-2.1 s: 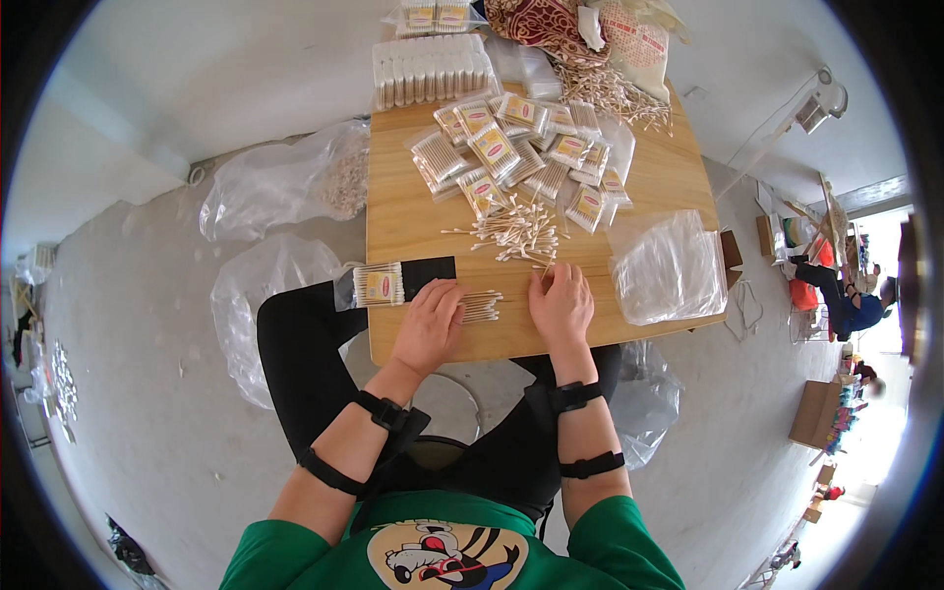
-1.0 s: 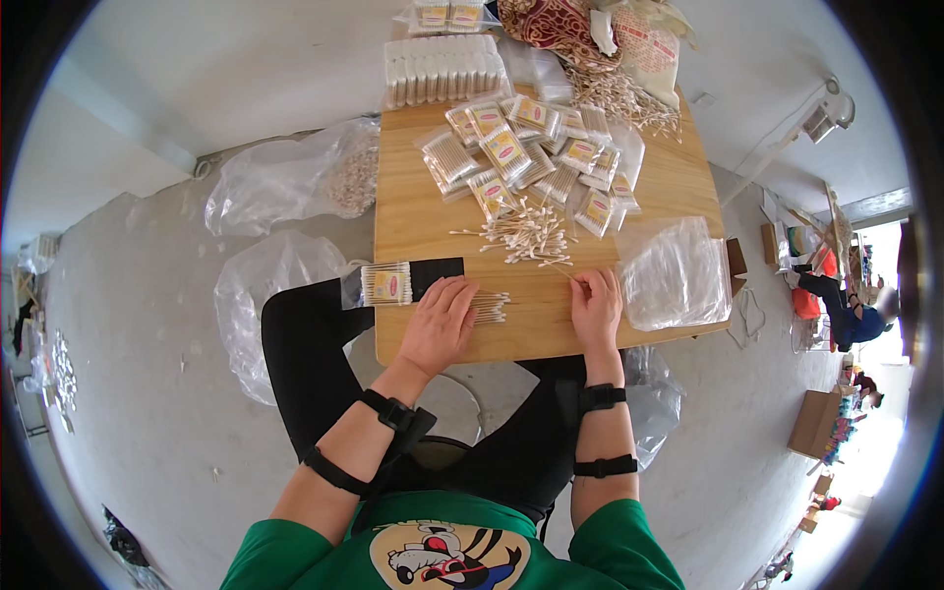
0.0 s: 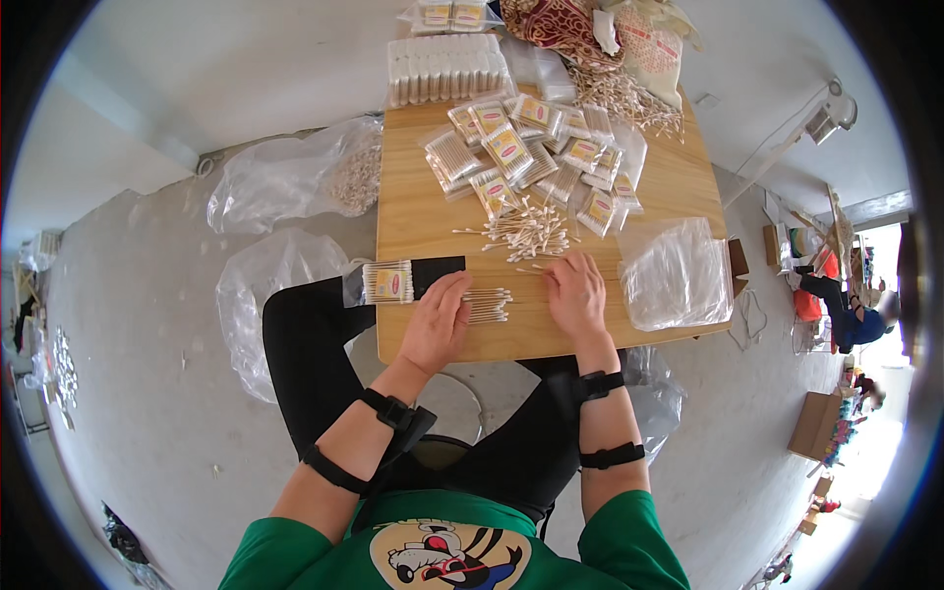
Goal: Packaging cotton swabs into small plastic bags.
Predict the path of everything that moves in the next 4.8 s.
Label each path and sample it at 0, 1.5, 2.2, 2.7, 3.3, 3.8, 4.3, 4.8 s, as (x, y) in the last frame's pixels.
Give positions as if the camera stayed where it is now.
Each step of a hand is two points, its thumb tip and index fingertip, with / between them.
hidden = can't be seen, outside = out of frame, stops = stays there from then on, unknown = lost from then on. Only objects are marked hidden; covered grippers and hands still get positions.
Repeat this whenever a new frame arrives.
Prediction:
left hand: (468, 307)/(468, 281) (457, 288)/(463, 260) (478, 309)/(473, 268) unknown
right hand: (550, 275)/(551, 273) (507, 283)/(494, 262) (512, 316)/(504, 324) (513, 314)/(505, 321) (514, 308)/(507, 315) (513, 305)/(506, 308) (512, 301)/(505, 304) (488, 323)/(492, 284)

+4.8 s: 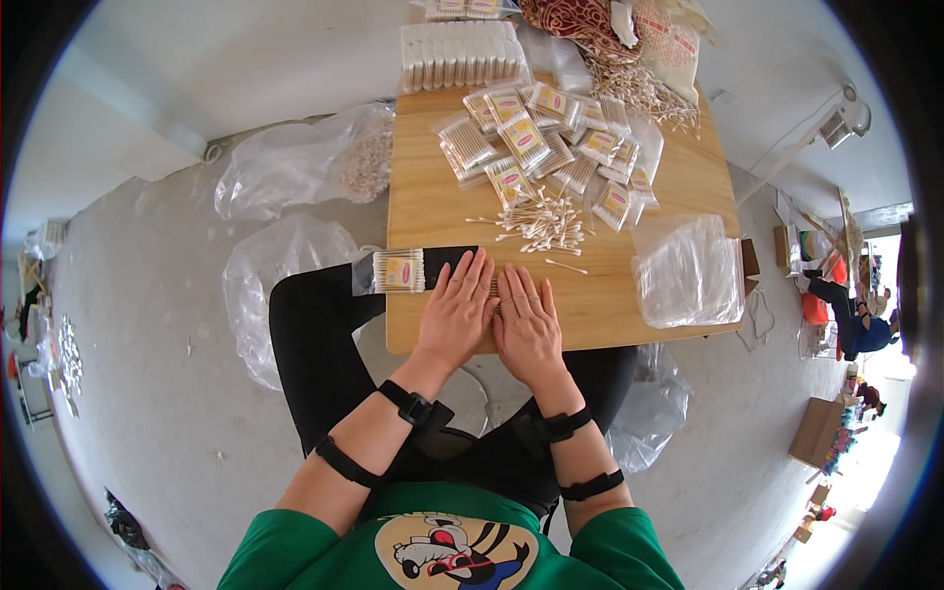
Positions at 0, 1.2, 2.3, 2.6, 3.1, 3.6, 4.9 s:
small clear swab bag with yellow label: (391, 271) (407, 281) (406, 282) (408, 282) (408, 280) (407, 280) (391, 271)
bunch of wooden cotton swabs: (494, 292) hidden (441, 276) (443, 277) hidden hidden hidden
left hand: (494, 300)/(488, 261) (378, 248)/(386, 243) (364, 242)/(376, 247) (373, 246)/(379, 249) (377, 245)/(379, 244) (374, 247)/(378, 246) (497, 300)/(492, 259)

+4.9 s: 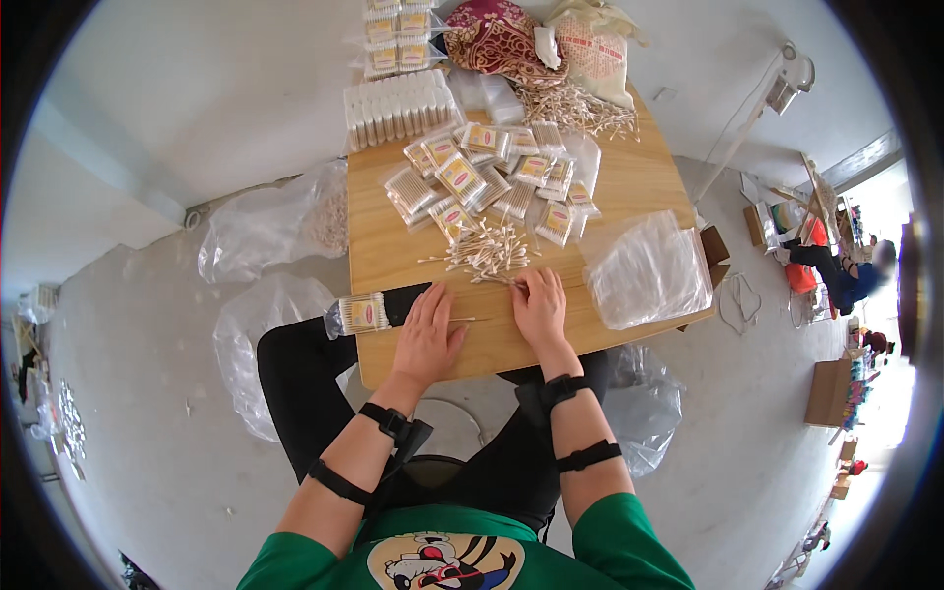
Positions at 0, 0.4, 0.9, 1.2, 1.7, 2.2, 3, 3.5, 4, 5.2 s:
left hand: (462, 329)/(450, 292) (461, 326)/(448, 288) (456, 311)/(452, 294) (447, 319)/(445, 314) (449, 319)/(447, 315) (447, 321)/(450, 302) (442, 319)/(441, 293) (445, 322)/(445, 306) (443, 318)/(443, 296) (444, 319)/(446, 306)
right hand: (518, 285)/(522, 278) (486, 308)/(489, 306) (509, 299)/(511, 296) (511, 305)/(513, 303) (499, 309)/(502, 307) (487, 314)/(492, 310) (482, 304)/(484, 299) (524, 282)/(525, 271) (494, 304)/(497, 302) (481, 289)/(483, 286)

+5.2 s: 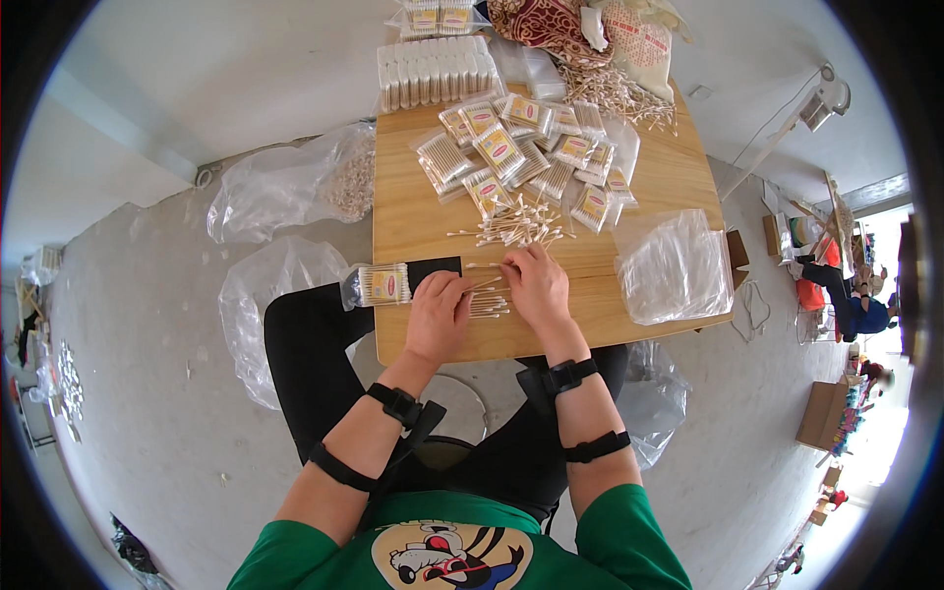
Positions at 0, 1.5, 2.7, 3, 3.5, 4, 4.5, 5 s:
left hand: (467, 296)/(470, 284) (461, 279)/(461, 278) (452, 271)/(463, 250) (481, 303)/(478, 264) unknown
right hand: (506, 268)/(508, 266) (528, 274)/(528, 270) (509, 274)/(494, 261) (523, 298)/(512, 304) (516, 306)/(508, 313) (517, 302)/(509, 308) (516, 301)/(508, 305) (513, 297)/(508, 297)

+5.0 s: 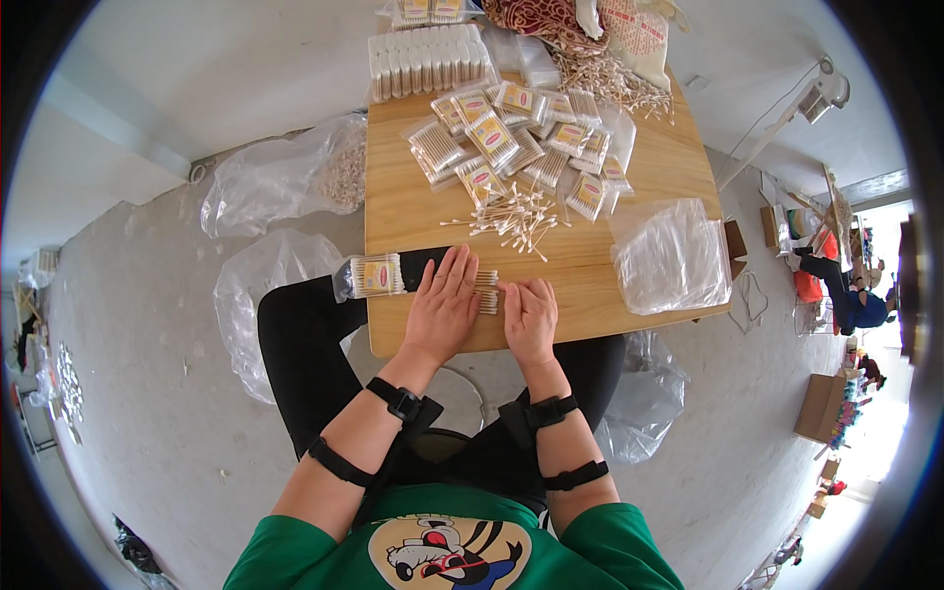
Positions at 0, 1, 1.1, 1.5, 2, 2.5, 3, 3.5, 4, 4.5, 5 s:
right hand: (509, 287)/(503, 287) (509, 309)/(507, 305) (506, 309)/(504, 304) (517, 312)/(514, 306) (681, 324)/(683, 323) (716, 240)/(719, 234) (616, 123)/(622, 127) (629, 134)/(629, 135) (499, 270)/(498, 267) (486, 305)/(495, 263) (478, 302)/(486, 263)

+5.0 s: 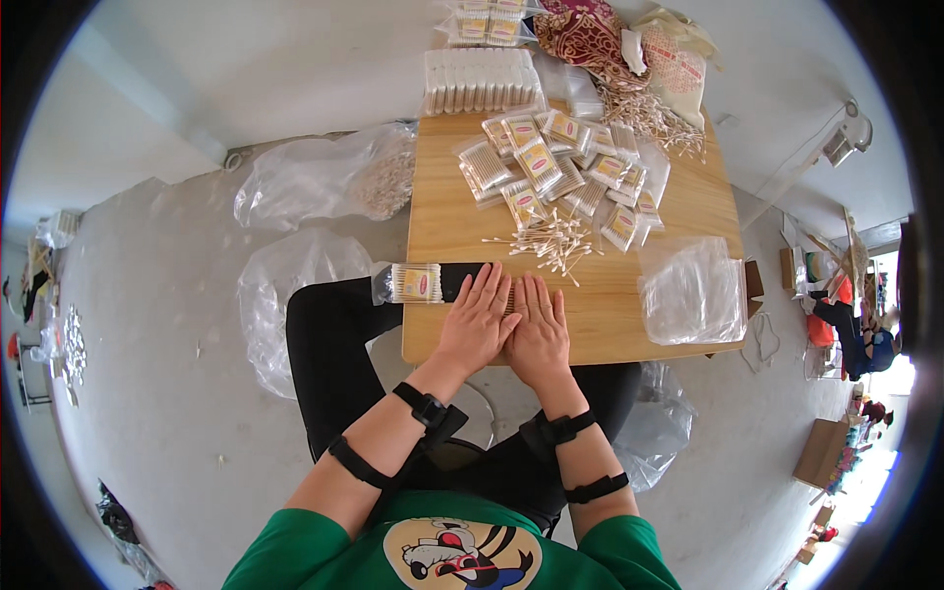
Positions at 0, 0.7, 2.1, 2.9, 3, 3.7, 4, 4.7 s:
small clear swab bag with yellow label: (410, 283) (422, 291) (426, 296) (419, 286) (419, 287) (426, 285) (425, 285) (418, 286)
bunch of wooden cotton swabs: (510, 296) (464, 290) (453, 282) hidden hidden hidden hidden hidden
left hand: (513, 313)/(505, 275) (397, 261)/(401, 253) (393, 259)/(407, 268) (396, 259)/(407, 267) (396, 259)/(407, 268) (403, 285)/(409, 245) (412, 283)/(416, 245) (409, 282)/(407, 247)
right hand: (508, 320)/(520, 282) (476, 310)/(486, 267) (478, 267)/(472, 240) (462, 263)/(451, 240) (462, 263)/(451, 240) (432, 320)/(450, 265) (420, 319)/(441, 265) (416, 320)/(436, 267)

